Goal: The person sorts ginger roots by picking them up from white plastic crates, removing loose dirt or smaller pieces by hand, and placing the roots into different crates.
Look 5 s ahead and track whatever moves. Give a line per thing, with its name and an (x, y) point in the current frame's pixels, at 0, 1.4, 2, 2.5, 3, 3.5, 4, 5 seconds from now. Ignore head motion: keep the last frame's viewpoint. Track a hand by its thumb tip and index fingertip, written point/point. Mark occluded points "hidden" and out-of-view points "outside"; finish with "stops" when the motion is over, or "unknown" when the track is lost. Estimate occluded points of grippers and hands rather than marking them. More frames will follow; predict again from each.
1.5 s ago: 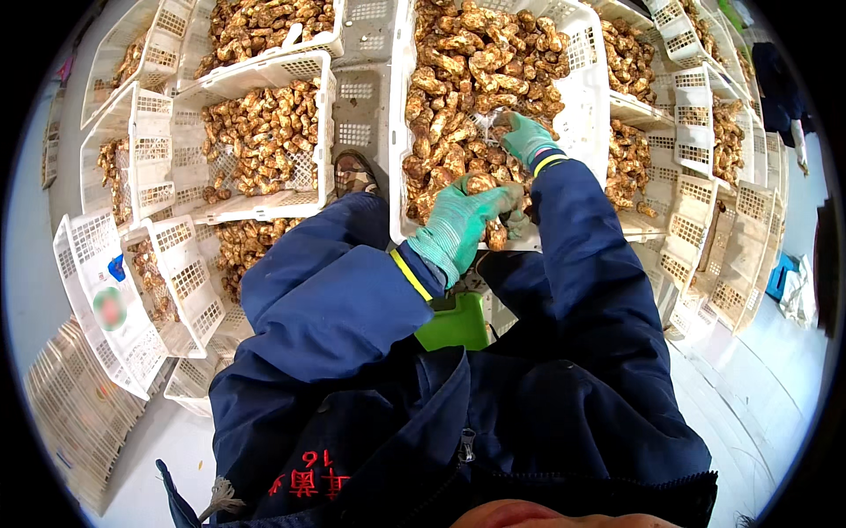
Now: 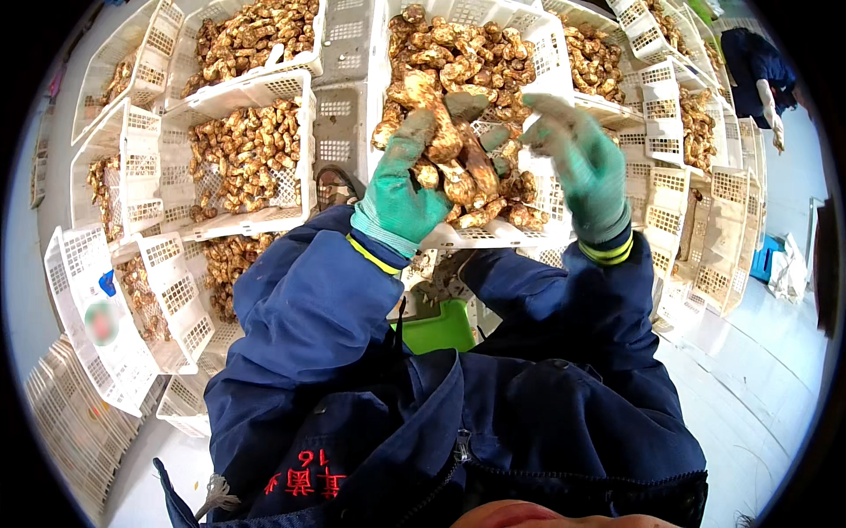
bunch of long ginger roots: (443, 145) (459, 189) (453, 177) (454, 173) (461, 180) (462, 179) (444, 176) (425, 121)
ginger root with a large round brown cap: hidden hidden (548, 75) (573, 130) (588, 130) (576, 122) (496, 118) (418, 64)
left hand: (420, 121)/(473, 104) (454, 154)/(493, 151) (432, 134)/(476, 127) (430, 136)/(465, 122) (432, 135)/(466, 125) (439, 138)/(476, 133) (426, 129)/(449, 118) (379, 99)/(425, 71)
right hand: (544, 131)/(535, 108) (435, 73)/(420, 52) (561, 102)/(532, 80) (581, 160)/(558, 131) (596, 155)/(576, 140) (578, 151)/(561, 125) (503, 147)/(509, 144) (523, 143)/(538, 89)

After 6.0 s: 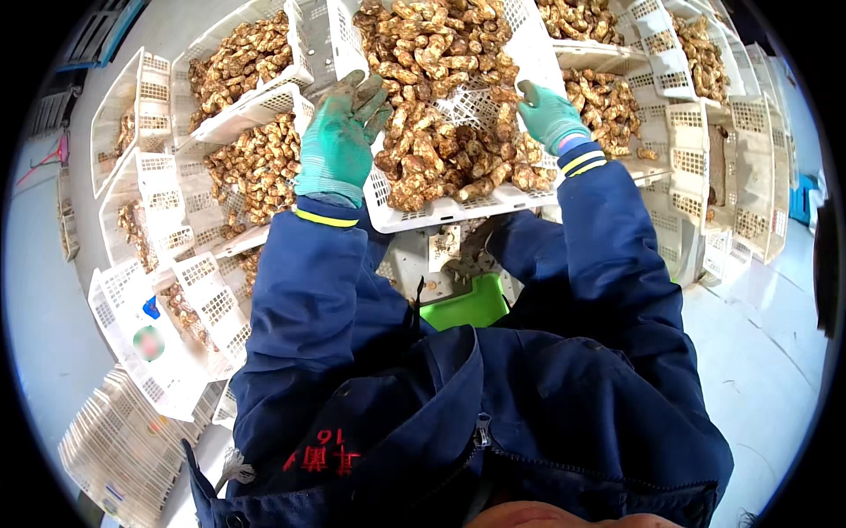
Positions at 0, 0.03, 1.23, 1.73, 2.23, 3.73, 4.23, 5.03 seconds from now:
bunch of thick ginger roots: hidden hidden (366, 76) (330, 104) (292, 95) (300, 105) (302, 111) (434, 143)
left hand: (343, 91)/(363, 78) (351, 90)/(368, 80) (361, 103)/(378, 78) (322, 96)/(360, 67) (241, 95)/(298, 43) (251, 80)/(308, 52) (255, 75)/(314, 63) (411, 110)/(461, 99)
right hand: (519, 102)/(522, 86) (510, 99)/(513, 83) (506, 102)/(508, 87) (476, 40)/(473, 33) (503, 81)/(511, 63) (493, 150)/(503, 132) (500, 158)/(505, 138) (502, 109)/(501, 86)

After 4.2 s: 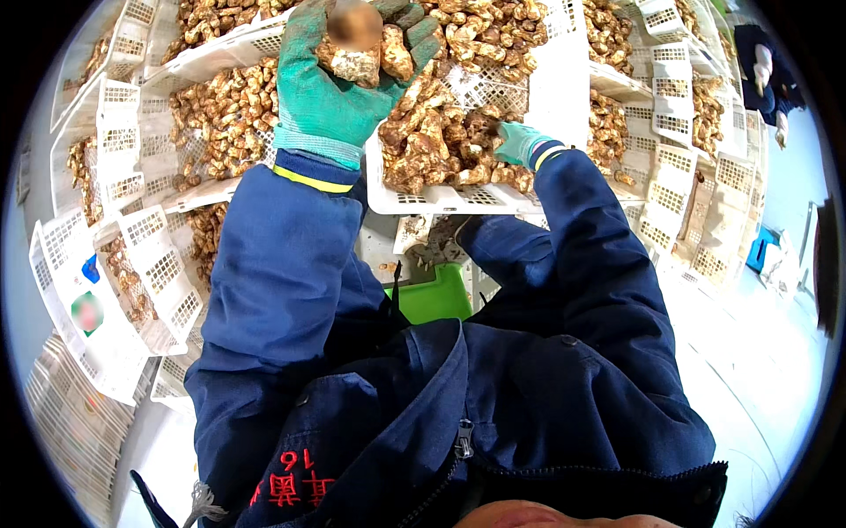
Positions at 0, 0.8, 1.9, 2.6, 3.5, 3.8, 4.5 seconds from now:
bunch of thick ginger roots: (360, 48) (478, 130) (170, 2) hidden hidden hidden hidden
left hand: outside (469, 88)/(513, 92) outside outside (122, 143)/(133, 127) (87, 96)/(126, 48) (361, 17)/(389, 17)
right hand: (496, 151)/(502, 132) (546, 114)/(548, 90) (550, 105)/(555, 76) (572, 93)/(570, 75) (513, 127)/(509, 112) (523, 116)/(522, 104) (441, 98)/(448, 92)

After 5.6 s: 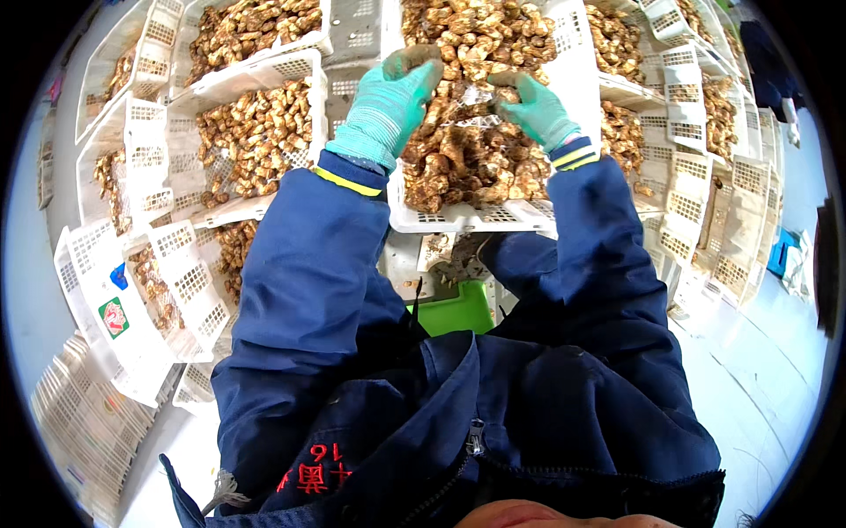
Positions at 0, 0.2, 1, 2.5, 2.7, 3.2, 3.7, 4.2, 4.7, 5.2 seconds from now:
bunch of knobby ginger roots: hidden (476, 115) (364, 30) (370, 30) (409, 36) (398, 33) (434, 68) (478, 92) (462, 86) (459, 76)
pale ginger root with a rounded tip: hidden hidden hidden hidden hidden hidden (556, 113) (524, 120) (517, 113) (537, 105)
left hand: (439, 61)/(439, 56) (486, 98)/(486, 90) (369, 19)/(390, 13) (402, 69)/(424, 50) (408, 72)/(448, 44) (419, 78)/(438, 60) (444, 95)/(463, 78) (489, 115)/(504, 108) (479, 119)/(489, 105) (488, 112)/(505, 101)
right hand: (492, 107)/(493, 81) (530, 116)/(512, 47) (441, 147)/(440, 127) (478, 75)/(472, 60) (522, 34)/outside (499, 183)/(497, 160) (584, 135)/(582, 111) (528, 143)/(539, 112) (519, 133)/(524, 110) (546, 141)/(541, 118)

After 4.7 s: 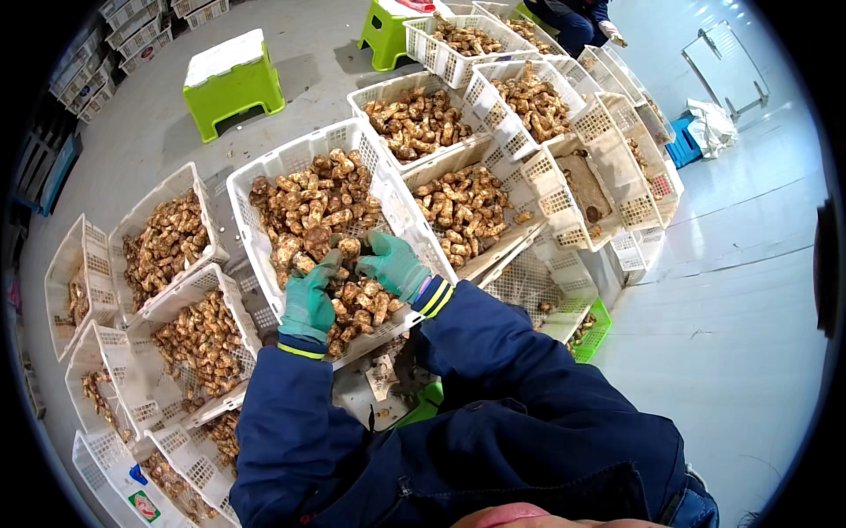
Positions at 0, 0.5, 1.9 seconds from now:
bunch of knobby ginger roots: (304, 253) (296, 249) (294, 236)
pale ginger root with a rounded tip: (349, 249) (352, 237) (377, 221)
left hand: (326, 271)/(331, 254) (327, 263)/(335, 246) (317, 251)/(325, 235)
right hand: (355, 264)/(355, 243) (373, 257)/(361, 243) (381, 232)/(363, 220)

